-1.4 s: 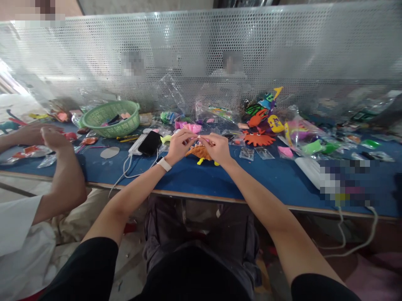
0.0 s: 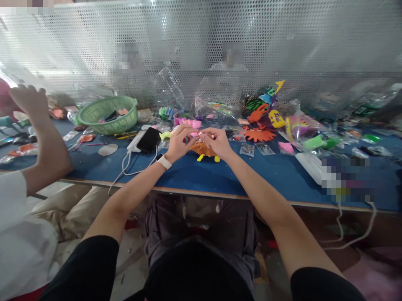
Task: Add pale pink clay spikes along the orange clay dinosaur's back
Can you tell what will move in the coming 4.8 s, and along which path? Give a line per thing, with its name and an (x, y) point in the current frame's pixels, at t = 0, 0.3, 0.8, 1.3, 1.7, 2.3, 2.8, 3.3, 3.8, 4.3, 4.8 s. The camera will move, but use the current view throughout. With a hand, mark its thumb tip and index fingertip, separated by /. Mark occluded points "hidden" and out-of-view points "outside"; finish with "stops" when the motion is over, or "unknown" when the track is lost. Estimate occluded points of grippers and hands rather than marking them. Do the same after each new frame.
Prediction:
small pale pink clay spike: (200, 134) (199, 134) (199, 135) (199, 135) (199, 136) (199, 136) (199, 135) (205, 133) (230, 143) (226, 144) (225, 145)
left hand: (199, 136)/(198, 132) (198, 136)/(197, 134) (201, 139)/(198, 132) (200, 138)/(199, 134) (201, 139)/(199, 134) (199, 138)/(199, 135) (198, 136)/(198, 135) (197, 136)/(199, 134) (198, 137)/(198, 132) (202, 153)/(201, 133) (201, 153)/(200, 135)
right hand: (199, 134)/(198, 135) (200, 133)/(198, 135) (200, 132)/(199, 138) (199, 134)/(200, 140) (199, 134)/(199, 139) (199, 135)/(198, 139) (199, 135)/(199, 139) (202, 132)/(203, 135) (229, 142)/(231, 144) (225, 145)/(226, 146) (224, 146)/(225, 147)

